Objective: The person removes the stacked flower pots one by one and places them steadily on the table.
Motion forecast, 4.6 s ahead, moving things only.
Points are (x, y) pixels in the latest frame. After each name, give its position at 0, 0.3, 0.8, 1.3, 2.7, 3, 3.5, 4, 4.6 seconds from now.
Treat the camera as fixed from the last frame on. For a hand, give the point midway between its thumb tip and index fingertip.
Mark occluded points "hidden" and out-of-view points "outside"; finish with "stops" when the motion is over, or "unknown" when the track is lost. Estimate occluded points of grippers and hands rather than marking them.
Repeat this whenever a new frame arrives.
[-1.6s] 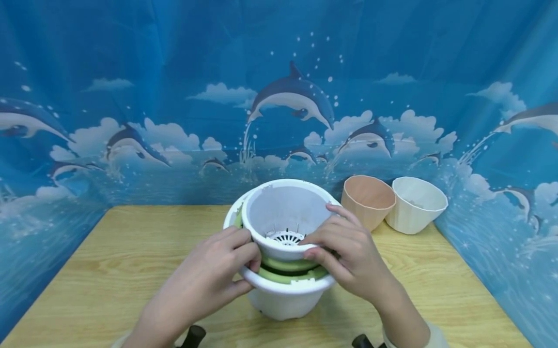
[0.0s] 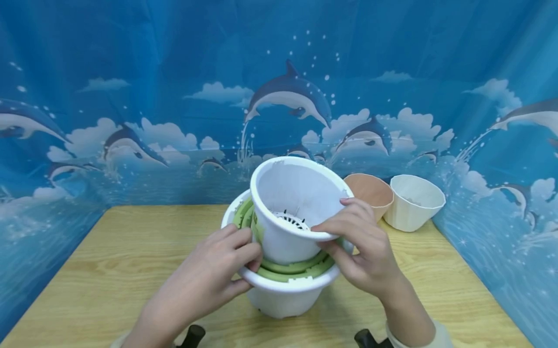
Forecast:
small white flower pot: (296, 211) (304, 205) (314, 191) (331, 177) (367, 164) (361, 170) (340, 183) (326, 188) (320, 196)
medium green flower pot: (283, 267) (283, 267) (283, 267) (283, 267) (276, 240) (273, 242) (263, 246) stops
large green flower pot: (283, 276) (283, 276) (283, 276) (283, 276) (277, 283) (272, 288) (263, 294) stops
large white flower pot: (283, 286) (284, 286) (285, 286) (286, 286) (276, 292) (272, 296) (262, 303) stops
left hand: (254, 279) (254, 278) (253, 278) (253, 279) (239, 283) (231, 286) (219, 291) stops
right hand: (317, 238) (323, 235) (339, 227) (359, 218) (381, 188) (370, 189) (343, 201) (327, 211) (323, 217)

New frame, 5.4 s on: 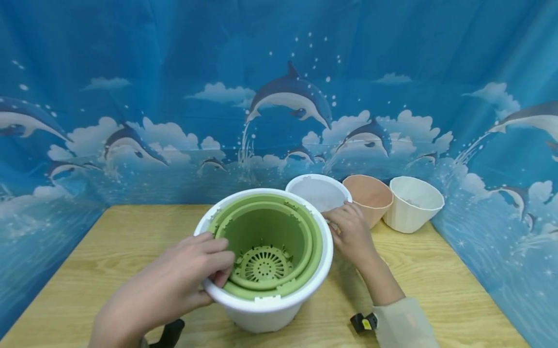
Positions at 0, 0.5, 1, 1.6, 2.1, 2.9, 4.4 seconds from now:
medium green flower pot: (264, 245) (265, 244) (265, 244) (269, 240) (273, 236) (273, 236) (274, 231)
large green flower pot: (263, 293) (264, 292) (265, 293) (269, 285) (272, 280) stops
large white flower pot: (263, 303) (263, 302) (264, 302) (268, 294) (272, 289) stops
left hand: (220, 289) (221, 290) (221, 290) (227, 284) (235, 280) stops
right hand: (320, 220) (318, 220) (317, 218) (327, 209) (295, 254) (287, 269) (288, 257)

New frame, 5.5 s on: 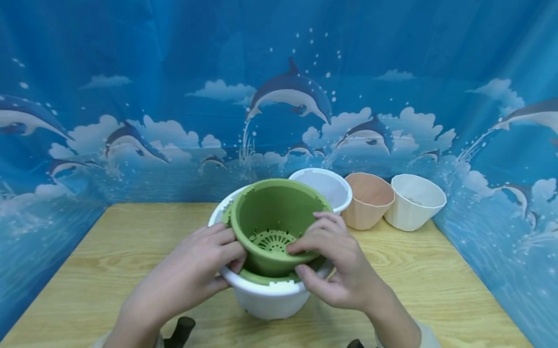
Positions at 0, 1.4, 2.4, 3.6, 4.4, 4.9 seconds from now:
medium green flower pot: (281, 226) (287, 216) (323, 180) (372, 173) (390, 188) (403, 213)
large green flower pot: (273, 277) (274, 274) (276, 248) (276, 237) stops
right hand: (294, 257) (311, 238) (362, 221) (394, 195) (395, 192) (396, 199)

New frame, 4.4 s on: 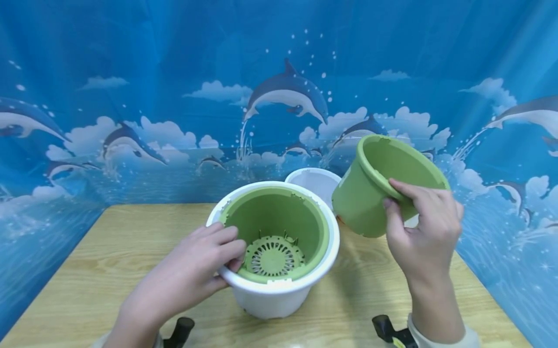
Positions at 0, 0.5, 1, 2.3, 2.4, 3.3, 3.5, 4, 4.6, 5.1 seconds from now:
medium green flower pot: (385, 186) (398, 210) (406, 230) (410, 237) stops
right hand: (390, 190) (392, 197) (384, 208) (380, 220) (381, 221) (341, 219) (316, 241) (289, 277) stops

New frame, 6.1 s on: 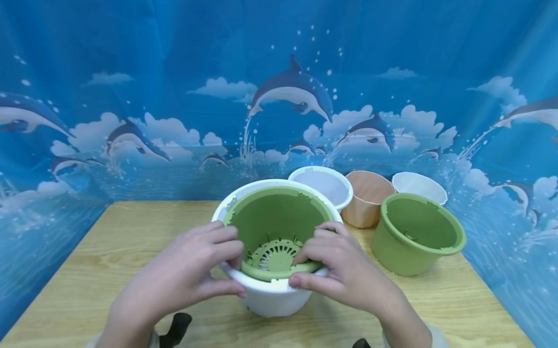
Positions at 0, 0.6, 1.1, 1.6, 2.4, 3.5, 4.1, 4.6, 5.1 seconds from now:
large green flower pot: (278, 233) (279, 232) (276, 231) (275, 230) (277, 229) (283, 227) (285, 224) (293, 216) (301, 201)
right hand: (291, 277) (290, 273) (289, 270) (290, 267) (293, 262) (306, 253) (312, 245) (323, 240) (341, 232)

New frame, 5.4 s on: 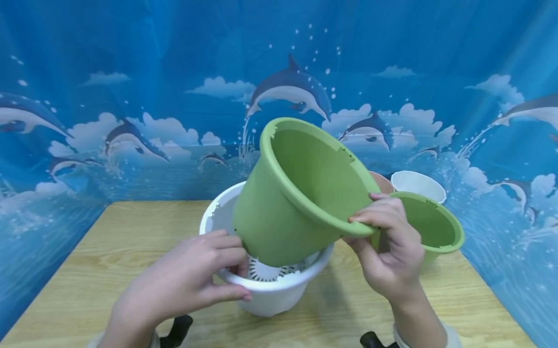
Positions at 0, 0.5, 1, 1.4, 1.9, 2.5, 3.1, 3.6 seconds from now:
large green flower pot: (304, 193) (321, 176) (346, 166) (359, 164) (357, 175) (342, 195) (347, 214) (357, 229)
large white flower pot: (267, 272) (263, 261) (255, 244) (246, 238) (229, 229) (209, 220) stops
left hand: (247, 292) (248, 290) (243, 285) (237, 279) (228, 265) (221, 244) stops
right hand: (347, 227) (376, 220) (404, 203) (414, 198) (405, 192) (381, 198) (360, 216) (347, 229)

